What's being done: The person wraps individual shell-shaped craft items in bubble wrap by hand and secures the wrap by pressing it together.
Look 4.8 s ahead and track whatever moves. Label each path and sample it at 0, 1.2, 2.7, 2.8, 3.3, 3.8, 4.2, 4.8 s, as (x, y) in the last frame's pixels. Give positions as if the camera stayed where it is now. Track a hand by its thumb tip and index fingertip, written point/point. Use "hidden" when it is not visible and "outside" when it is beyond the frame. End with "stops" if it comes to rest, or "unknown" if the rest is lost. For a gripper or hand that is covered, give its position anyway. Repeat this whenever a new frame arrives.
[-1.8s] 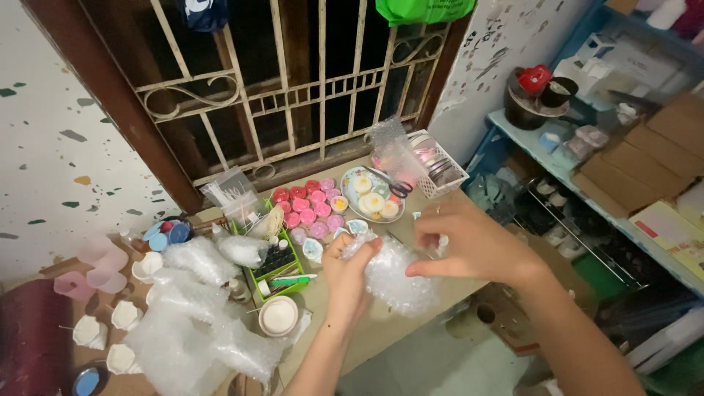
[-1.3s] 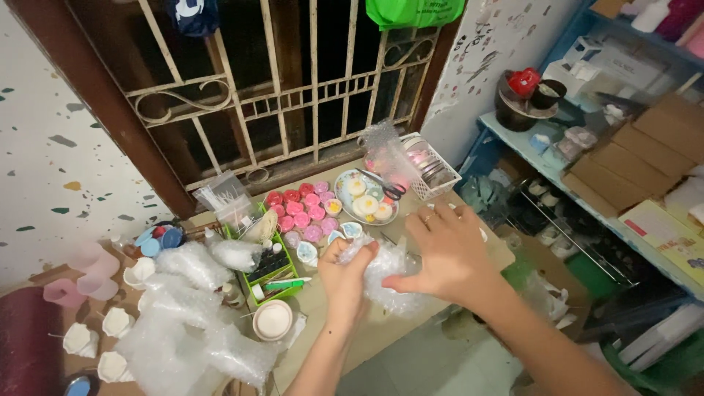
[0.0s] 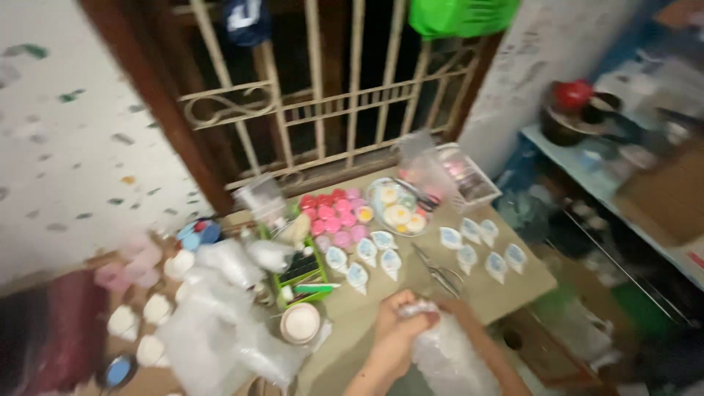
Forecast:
bubble-wrapped bundle: (445, 352) (298, 282) hidden hidden (293, 285) stops
bubble wrap sheet: (424, 165) (424, 165) (484, 148) (481, 152) (381, 200) (362, 223) (399, 200) (401, 228)
blue and white shell candle: (391, 263) (391, 263) hidden hidden hidden hidden hidden (408, 282)
left hand: (431, 321)/(420, 314) (300, 297)/(283, 279) (411, 244)/(429, 243) (412, 231)/(430, 227) (359, 230)/(358, 225) (344, 259)/(337, 250) (366, 262)/(368, 242) (381, 267)/(391, 264)
right hand: (442, 311)/(439, 313) (460, 389)/(450, 394) (475, 226)/(471, 222) (484, 235)/(479, 229) (457, 254)/(449, 251) (389, 297)/(390, 288) (407, 314)/(409, 302) (423, 295)/(410, 248)

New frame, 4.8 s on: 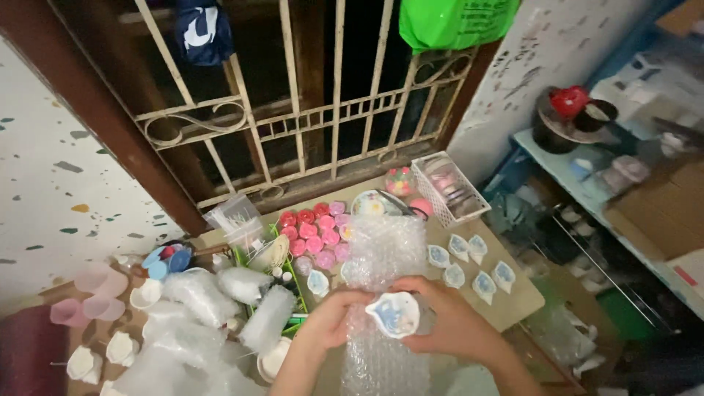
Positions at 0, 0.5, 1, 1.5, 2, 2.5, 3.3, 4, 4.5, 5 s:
bubble wrap sheet: (385, 303) (384, 337) (381, 343) (370, 343) (347, 380) (356, 372) (360, 353) (380, 379) (397, 364) (378, 343)
blue and white shell candle: (395, 315) (393, 339) (391, 333) (375, 333) (372, 325) (369, 317) (365, 320) hidden hidden hidden
left hand: (365, 302)/(377, 298) (366, 317)/(377, 318) (362, 339)/(377, 314) (350, 351)/(363, 318) (342, 336)/(353, 312) (327, 318)/(332, 315) (348, 357)/(350, 303) (362, 378)/(382, 339) (360, 368)/(378, 309) (371, 327)/(366, 308)
right hand: (410, 346)/(397, 289) (404, 373)/(393, 321) (399, 377)/(390, 326) (407, 267)/(396, 251) (375, 385)/(369, 389) outside/(366, 389) (377, 395)/(366, 372) (401, 391)/(403, 380) (416, 363)/(416, 355) (383, 362)/(406, 356)

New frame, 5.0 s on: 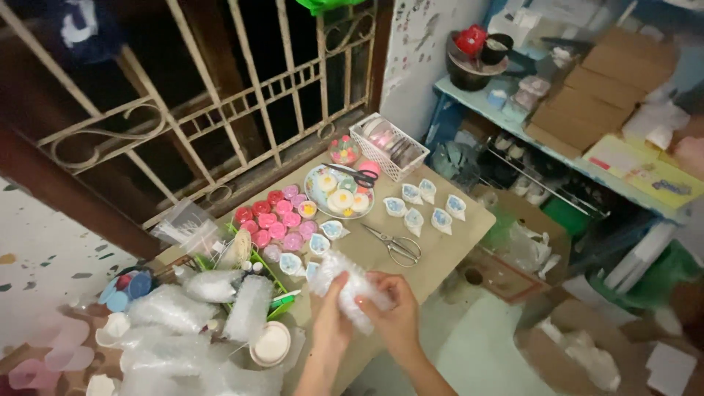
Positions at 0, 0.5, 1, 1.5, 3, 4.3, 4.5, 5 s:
bubble wrap sheet: (350, 289) (288, 328) (284, 342) (288, 341) (343, 289) (357, 294) (358, 295) (360, 307)
left hand: (341, 279)/(334, 266) (284, 333)/(276, 308) (260, 326)/(265, 322) (267, 324)/(266, 312) (337, 277)/(323, 265) (367, 309)/(326, 270) (364, 313)/(327, 270) (365, 327)/(333, 284)
right hand: (359, 305)/(378, 293) (429, 321)/(423, 323) (422, 317)/(405, 313) (411, 317)/(403, 313) (367, 306)/(403, 260) (404, 263)/(439, 247) (394, 263)/(426, 246) (384, 286)/(384, 262)

